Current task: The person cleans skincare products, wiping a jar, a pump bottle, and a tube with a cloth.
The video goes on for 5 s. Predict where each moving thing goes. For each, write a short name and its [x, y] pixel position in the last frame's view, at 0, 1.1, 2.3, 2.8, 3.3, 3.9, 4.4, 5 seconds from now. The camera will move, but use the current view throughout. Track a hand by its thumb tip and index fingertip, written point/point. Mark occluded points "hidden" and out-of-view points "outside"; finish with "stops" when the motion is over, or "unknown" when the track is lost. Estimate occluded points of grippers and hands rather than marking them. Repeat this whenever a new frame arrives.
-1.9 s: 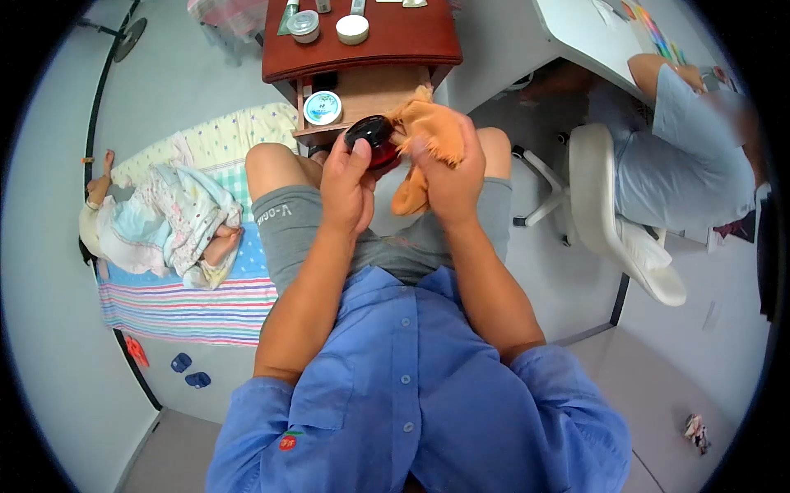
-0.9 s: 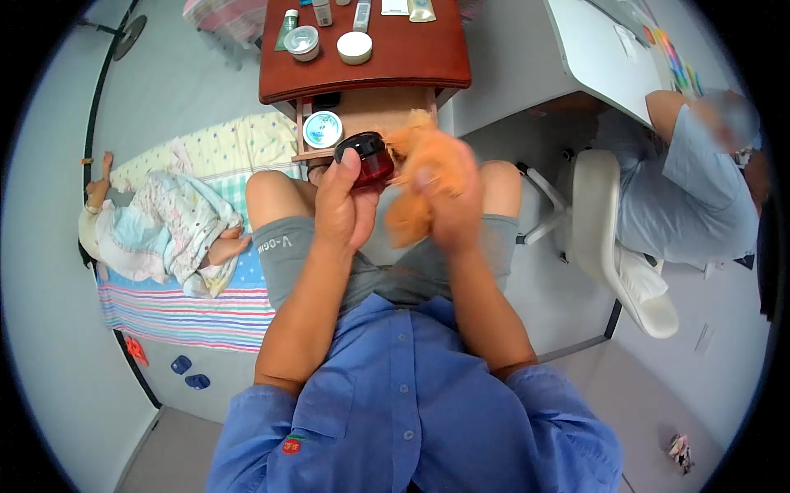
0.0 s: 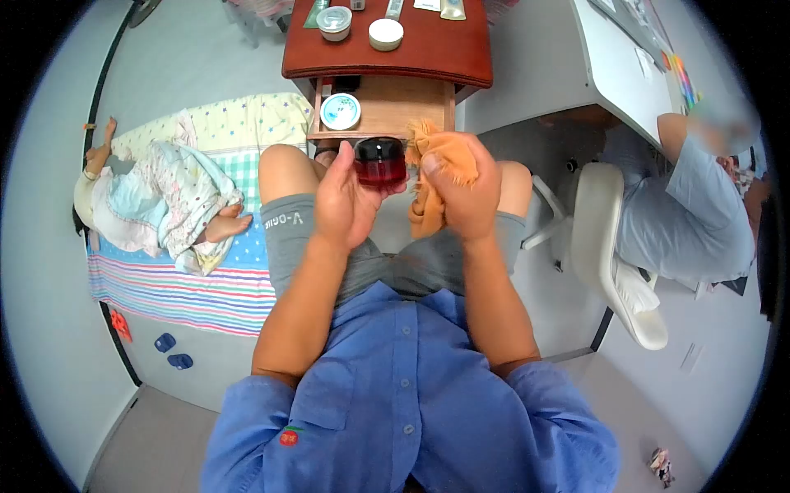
dark red jar with black lid: [380, 163] hidden [414, 180] [418, 175] [401, 192] [415, 189] [401, 180] [404, 202]
orange cloth: [441, 170] [416, 177] [455, 154] [450, 189] [438, 165] [455, 164] [463, 168] [442, 177]
left hand: [344, 141]/[383, 130] [389, 164]/[407, 152] [413, 173]/[420, 146] [443, 200]/[418, 133] [385, 156]/[420, 147] [394, 161]/[411, 147] [366, 155]/[405, 143] [383, 170]/[415, 158]
right hand: [420, 159]/[430, 137] [392, 169]/[413, 144] [440, 133]/[448, 121] [447, 145]/[435, 137] [402, 156]/[419, 134] [422, 160]/[437, 132] [464, 130]/[467, 116] [412, 169]/[431, 145]

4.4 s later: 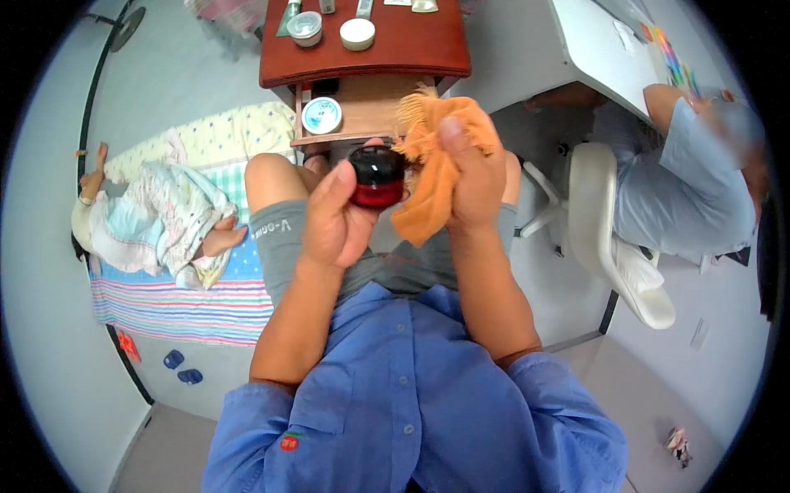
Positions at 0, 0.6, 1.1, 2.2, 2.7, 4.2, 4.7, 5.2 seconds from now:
dark red jar with black lid: [377, 176] [381, 199] [385, 184] [383, 178] [359, 169] [368, 187] [372, 155] [401, 150]
orange cloth: [436, 158] [415, 169] [429, 162] [421, 203] [406, 189] [389, 144] [406, 135] [442, 129]
left hand: [337, 155]/[378, 139] [356, 168]/[390, 153] [353, 157]/[383, 147] [406, 199]/[369, 129] [364, 168]/[352, 132] [334, 137]/[380, 127] [338, 142]/[365, 124] [416, 161]/[390, 114]
right hand: [432, 119]/[436, 104] [383, 164]/[402, 138] [423, 126]/[427, 113] [431, 145]/[390, 142] [419, 145]/[404, 143] [386, 147]/[412, 101] [395, 114]/[402, 98] [441, 112]/[434, 99]

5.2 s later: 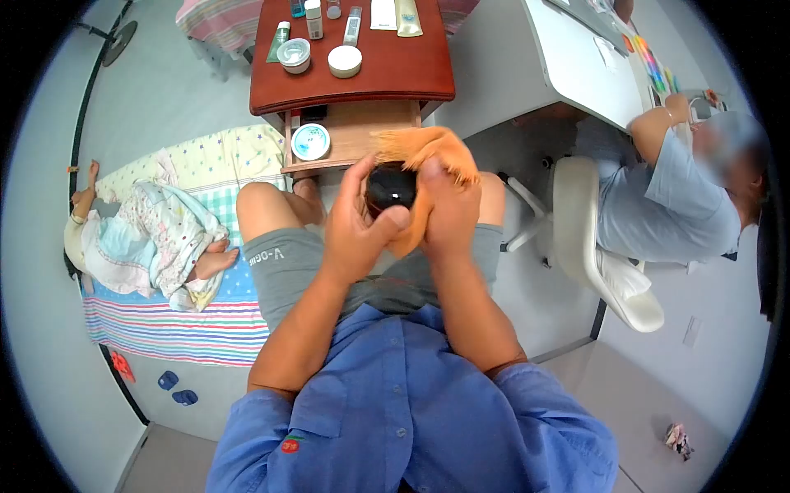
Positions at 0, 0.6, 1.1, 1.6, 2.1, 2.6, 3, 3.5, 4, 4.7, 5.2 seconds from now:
dark red jar with black lid: [391, 190] [390, 203] [343, 169] [386, 187] [405, 72] [405, 53] stops
orange cloth: [428, 168] [422, 205] [429, 188] [417, 158] [431, 60] [428, 41] [454, 38] [438, 36] [462, 43] [432, 133] [402, 164]
white tube with silver collar: [384, 12] [384, 12] [384, 12] [384, 12] [384, 12] [384, 12] [381, 8] [372, 17] [364, 49] [383, 198] [365, 166]
left hand: [405, 201]/[379, 153] [420, 225]/[378, 168] [333, 175]/[339, 141] [397, 204]/[385, 147] [415, 77]/[405, 46] [411, 57]/[405, 33] [398, 9]/outside [387, 1]/outside [388, 5]/[384, 8] [386, 175]/[396, 149] [366, 187]/[358, 143]
right hand: [428, 153]/[421, 138] [439, 171]/[399, 159] [431, 170]/[434, 154] [393, 152]/[404, 128] [414, 55]/[430, 46] [413, 39]/[431, 31] [452, 28]/[469, 30] [424, 30]/[445, 23] [446, 39]/[469, 32] [428, 143]/[416, 115] [375, 194]/[401, 154]

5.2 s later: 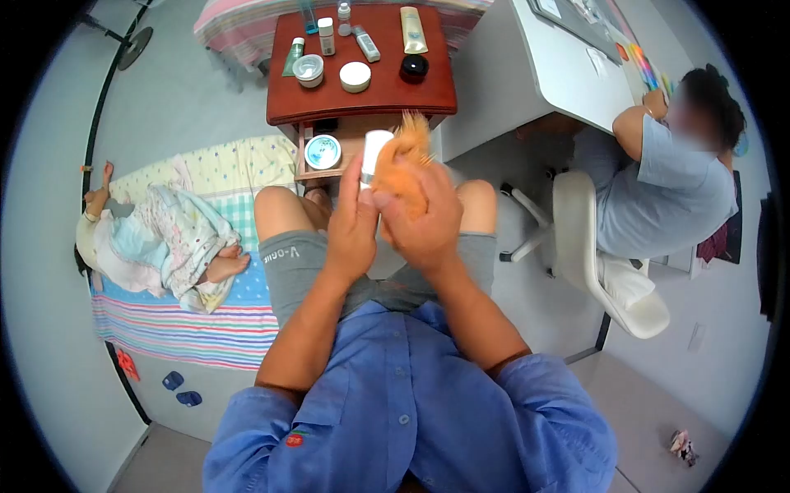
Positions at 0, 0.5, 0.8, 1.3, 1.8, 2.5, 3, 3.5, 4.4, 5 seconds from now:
orange cloth: [404, 166] [373, 143] [381, 200] [362, 227] [371, 183] [364, 215] [355, 166] [409, 187] [397, 146] [408, 156]
white tube with silver collar: [373, 173] [371, 234] [342, 182] [339, 165] [340, 182] [336, 155] [335, 131] [384, 228] [375, 229] [381, 222]
left hand: [372, 186]/[366, 149] [340, 163]/[360, 143] [314, 163]/[335, 141] [333, 161]/[330, 139] [355, 173]/[334, 150] [318, 164]/[321, 129] [346, 177]/[338, 138] [375, 239]/[381, 201] [367, 191]/[368, 166] [386, 208]/[384, 175]
right hand: [380, 193]/[403, 158] [346, 193]/[369, 143] [364, 223]/[376, 190] [355, 226]/[370, 196] [358, 214]/[376, 185] [348, 229]/[365, 195] [354, 211]/[374, 181] [410, 181]/[406, 161] [387, 164]/[409, 138] [394, 156]/[414, 133]

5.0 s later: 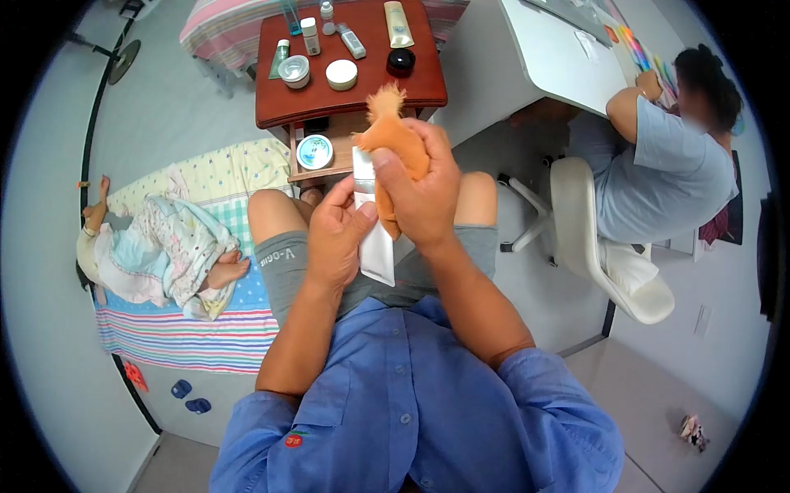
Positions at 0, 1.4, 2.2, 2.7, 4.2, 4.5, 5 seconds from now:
orange cloth: [394, 150] [400, 194] [412, 177] [390, 193] [391, 173] [395, 170] [405, 137]
white tube with silver collar: [373, 219] [343, 195] [345, 202] [362, 246] [363, 234] [364, 189] [381, 239]
left hand: [375, 204]/[372, 172] [316, 170]/[334, 147] [334, 192]/[334, 158] [360, 194]/[365, 164] [355, 199]/[365, 170] [351, 169]/[363, 143] [377, 176]/[378, 148]
right hand: [379, 151]/[399, 127] [400, 185]/[402, 171] [409, 157]/[424, 146] [375, 200]/[382, 144] [375, 178]/[381, 143] [382, 156]/[400, 138] [402, 134]/[425, 110]

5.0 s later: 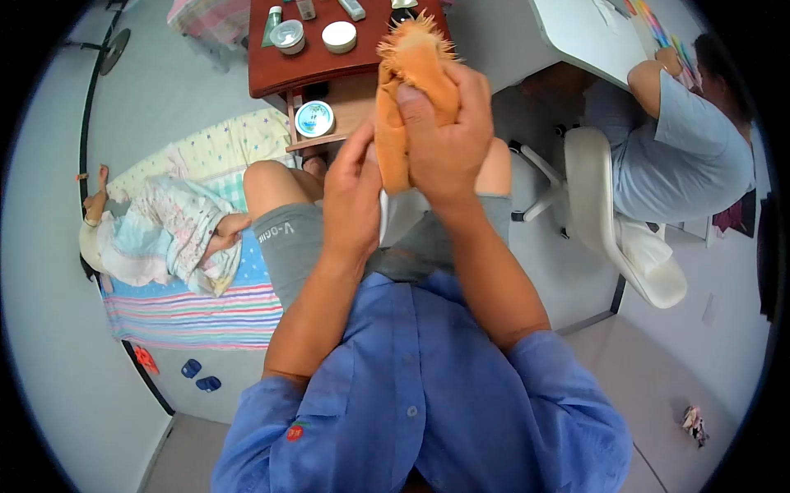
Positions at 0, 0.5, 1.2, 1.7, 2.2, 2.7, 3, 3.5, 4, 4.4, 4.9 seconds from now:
orange cloth: [409, 94] [399, 120] [397, 134] [374, 212] [383, 149] [398, 138] [346, 183] [402, 205] [386, 196] [391, 160] [405, 153]
white tube with silver collar: [384, 210] [358, 151] [360, 141] [317, 121] [357, 120] [375, 108] [328, 111] [370, 160] [344, 164] [341, 167] [362, 173]
left hand: [378, 139]/[379, 108] [331, 119]/[351, 93] [354, 152]/[359, 109] [278, 102]/[296, 68] [343, 137]/[348, 101] [369, 141]/[363, 106] [301, 118]/[307, 88] [339, 130]/[354, 101] [315, 144]/[320, 110] [319, 151]/[314, 110] [349, 165]/[340, 124]
right hand: [405, 90]/[432, 63] [398, 95]/[422, 69] [375, 133]/[385, 72] [358, 184]/[366, 155] [368, 131]/[397, 100] [398, 112]/[420, 85] [331, 178]/[355, 133] [383, 181]/[383, 150] [370, 159]/[375, 137] [392, 124]/[406, 103] [395, 132]/[422, 102]

